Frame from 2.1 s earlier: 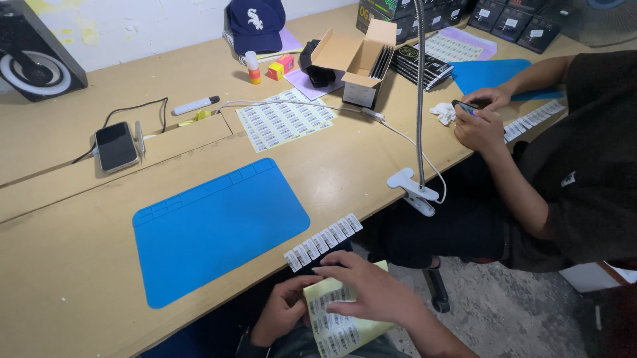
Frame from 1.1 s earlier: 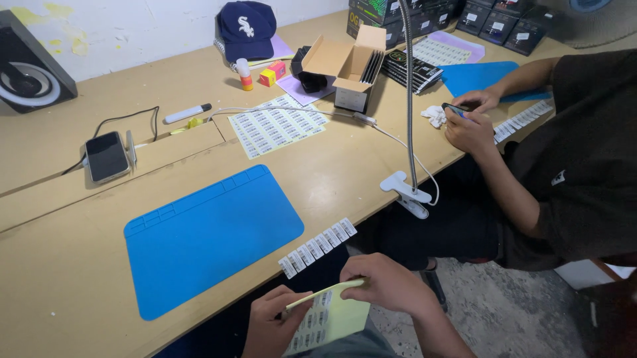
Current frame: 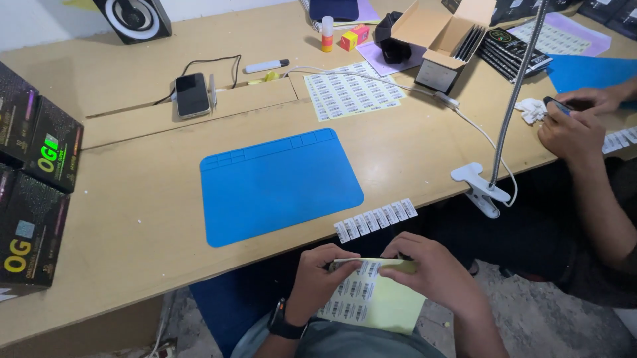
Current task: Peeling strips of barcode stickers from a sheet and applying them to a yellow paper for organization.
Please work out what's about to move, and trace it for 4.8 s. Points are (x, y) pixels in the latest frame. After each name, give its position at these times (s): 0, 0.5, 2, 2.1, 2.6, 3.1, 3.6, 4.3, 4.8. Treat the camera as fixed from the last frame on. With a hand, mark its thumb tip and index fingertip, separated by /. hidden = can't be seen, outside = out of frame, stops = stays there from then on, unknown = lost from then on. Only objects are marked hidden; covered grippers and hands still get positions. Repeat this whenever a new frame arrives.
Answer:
yellow sticker backing sheet: (374, 296) (375, 300) (366, 293) (368, 293) (371, 293) (366, 297) (348, 284) (352, 270) (348, 269)
row of four barcode stickers: (356, 266) (357, 267) (346, 258) (347, 257) (347, 254) (342, 264) (321, 256) (319, 241) (318, 240)
row of four barcode stickers: (350, 288) (351, 289) (341, 284) (343, 284) (346, 280) (341, 288) (324, 278) (326, 264) (324, 262)
row of four barcode stickers: (343, 310) (341, 311) (339, 308) (343, 310) (345, 307) (342, 314) (325, 303) (333, 289) (330, 286)
left hand: (360, 261)/(360, 258) (361, 262)/(339, 280) (344, 265)/(313, 283) (344, 265)/(310, 284) (339, 265)/(310, 285) (339, 275)/(338, 289) (319, 268)/(310, 291) (314, 253)/(315, 275) (310, 248)/(307, 280)
right hand: (382, 273)/(383, 263) (376, 271)/(379, 276) (371, 276)/(377, 281) (373, 271)/(370, 279) (374, 270)/(376, 277) (369, 277)/(368, 281) (374, 249)/(366, 253) (377, 232)/(370, 222) (376, 227)/(375, 231)

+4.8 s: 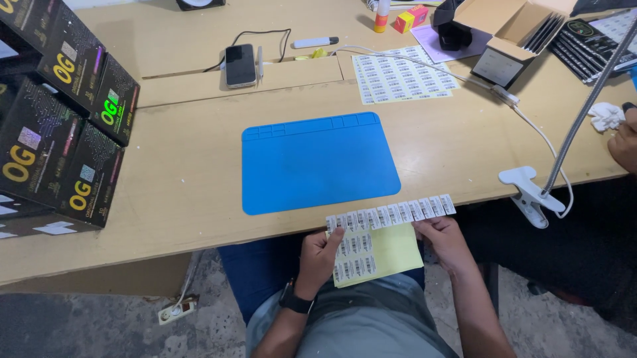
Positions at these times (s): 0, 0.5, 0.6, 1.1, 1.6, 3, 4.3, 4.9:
yellow sticker backing sheet: (374, 255) (373, 255) (374, 255) (367, 258) (365, 259) (393, 243) (374, 295) (287, 207)
row of four barcode stickers: (347, 222) (345, 222) (346, 221) (346, 222) (345, 221) (342, 218) (362, 219) (362, 219)
row of four barcode stickers: (350, 245) (349, 246) (350, 245) (349, 247) (348, 246) hidden (352, 287) (248, 197)
row of four barcode stickers: (354, 268) (353, 268) (353, 268) (354, 270) (354, 271) hidden (352, 314) (248, 236)
left hand: (338, 229)/(332, 260) (338, 229)/(334, 260) (336, 229)/(332, 260) (342, 232)/(337, 255) (341, 231)/(337, 254) (334, 251)/(344, 256) (349, 272)/(363, 263) (264, 172)/(262, 154)
right hand: (409, 217)/(407, 221) (433, 234)/(435, 254) (417, 243)/(409, 241) (363, 246)/(362, 232) (363, 246)/(365, 237) (324, 266)/(323, 230) (453, 223)/(453, 200) (512, 223)/(455, 122)

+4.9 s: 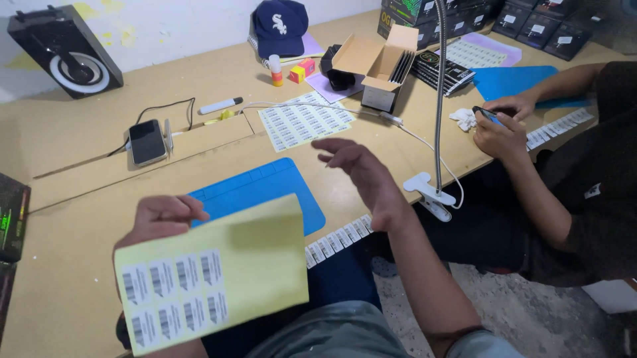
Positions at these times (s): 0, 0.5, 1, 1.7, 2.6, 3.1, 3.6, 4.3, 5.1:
yellow sticker backing sheet: (217, 273) (290, 300) (318, 299) (334, 326) (313, 291) (300, 308) (302, 311) (304, 309) (295, 307)
row of four barcode stickers: (171, 275) (262, 301) (291, 296) hidden (281, 258) (281, 255) (283, 255) (289, 255) (270, 257)
row of four barcode stickers: (179, 318) (265, 330) (296, 320) hidden (281, 290) (271, 289) (276, 287) (284, 284) (271, 289)
left hand: (185, 244)/(178, 227) (267, 286)/(263, 260) (278, 296)/(273, 285) (305, 306)/(308, 300) (278, 249)/(251, 286) (272, 252)/(238, 289) (276, 264)/(235, 301) (284, 263)/(243, 295) (269, 264)/(238, 302)
right hand: (390, 237)/(331, 162) (318, 268)/(304, 260) (338, 268)/(327, 268) (306, 307)/(315, 304) (298, 260)/(309, 265) (297, 270)/(309, 277) (312, 264)/(337, 268) (315, 263)/(328, 275) (316, 266)/(314, 256)

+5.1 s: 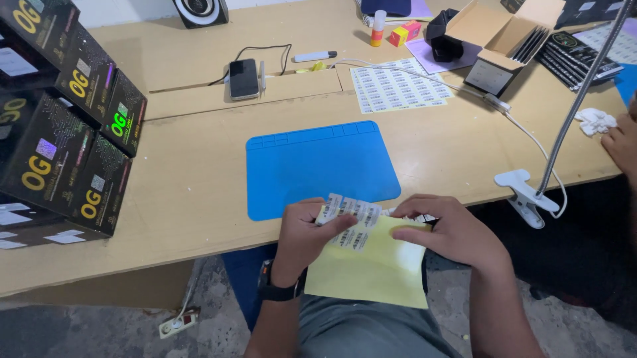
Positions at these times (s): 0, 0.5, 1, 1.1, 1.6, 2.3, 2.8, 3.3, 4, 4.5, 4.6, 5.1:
yellow sticker backing sheet: (368, 262) (386, 269) (384, 275) (380, 278) (369, 296) (345, 294) (335, 278) (337, 273) (331, 273) (317, 290) (317, 293) (320, 294)
row of four barcode stickers: (353, 209) (378, 221) (375, 220) (375, 222) (343, 250) (319, 252) (304, 238) (308, 232) (307, 232) (304, 231) stops
row of four barcode stickers: (348, 239) (367, 247) (365, 247) (365, 247) (339, 273) (321, 272) (307, 258) (312, 256) (311, 255) (308, 255) stops
left hand: (359, 214)/(320, 241) (372, 227)/(360, 240) (368, 225)/(345, 244) (368, 226)/(346, 245) (333, 253)/(312, 271) (314, 257)/(304, 272) (301, 248)/(307, 243) (304, 241)/(301, 264) (304, 239)/(302, 261) (304, 241)/(303, 267) (304, 242)/(303, 266) (317, 271)/(315, 262)
right hand: (393, 231)/(391, 221) (389, 237)/(395, 240) (388, 245)/(398, 248) (390, 242)/(396, 251) (380, 279)/(378, 273) (364, 266)/(365, 265) (348, 246)/(346, 239) (353, 244)/(351, 238) (333, 281)/(326, 257) (290, 276)/(290, 235) (285, 278)/(285, 232) (290, 272)/(295, 228)

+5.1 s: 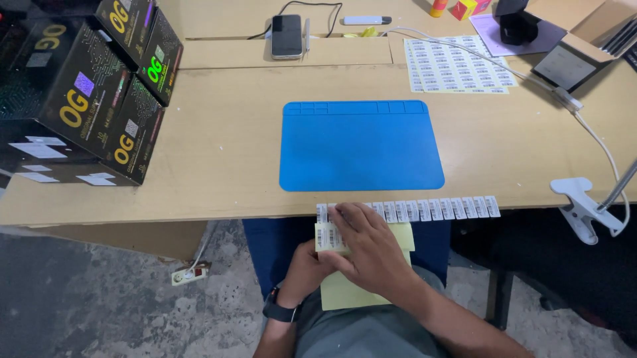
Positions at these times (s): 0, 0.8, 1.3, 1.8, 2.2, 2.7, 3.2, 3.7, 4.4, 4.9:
yellow sticker backing sheet: (344, 278) (386, 294) (403, 291) (383, 295) (385, 295) (384, 293) (389, 293) (383, 293) (374, 292) (357, 296)
row of four barcode stickers: (331, 237) (363, 279) (388, 276) (375, 270) (378, 267) (381, 266) (380, 262) (372, 256) (367, 253) (343, 246)
left hand: (345, 255)/(342, 244) (368, 281)/(370, 269) (391, 290)/(389, 252) (373, 260)/(347, 278) (373, 261)/(373, 261) (376, 261)/(370, 263) (381, 268)/(341, 275) (373, 261)/(333, 272) (358, 254)/(337, 269) (331, 249)/(298, 265)
right hand: (321, 254)/(330, 208) (455, 251)/(437, 221) (412, 269)/(404, 260) (395, 281)/(392, 269) (397, 273)/(404, 279) (391, 280)/(402, 281) (396, 275)/(412, 286) (395, 274)/(410, 284) (389, 265)/(416, 276) (364, 255)/(399, 259)

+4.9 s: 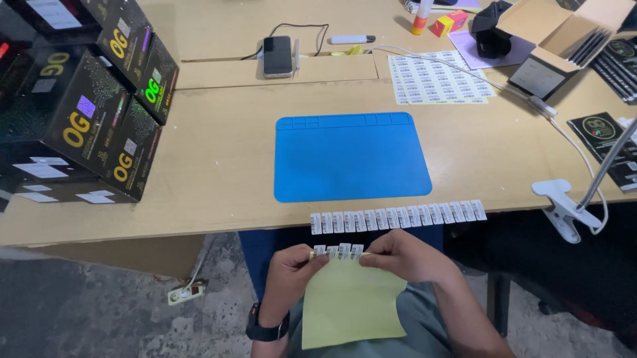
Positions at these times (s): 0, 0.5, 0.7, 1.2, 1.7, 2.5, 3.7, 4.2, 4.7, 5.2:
yellow sticker backing sheet: (353, 300) (312, 299) (307, 302) (309, 276) (306, 275) (304, 302) (315, 295) (276, 305) (349, 297) (394, 275)
row of four barcode stickers: (338, 252) (290, 246) (290, 247) (284, 229) stops
left hand: (327, 255)/(295, 272) (279, 251)/(252, 271) (280, 250)/(252, 272) (276, 237)/(265, 261) (280, 231)/(270, 255) (280, 227)/(265, 255) (282, 258)/(279, 267) (257, 285)/(263, 284) (308, 263)/(314, 256) (331, 241)/(341, 253)
right hand: (359, 259)/(392, 262) (345, 256)/(365, 268) (349, 259)/(344, 271) (373, 266)/(365, 270) (307, 308)/(299, 284) (264, 285)/(257, 238) (258, 303)/(246, 239) (269, 292)/(263, 230) (388, 267)/(392, 226) (425, 275)/(426, 250)

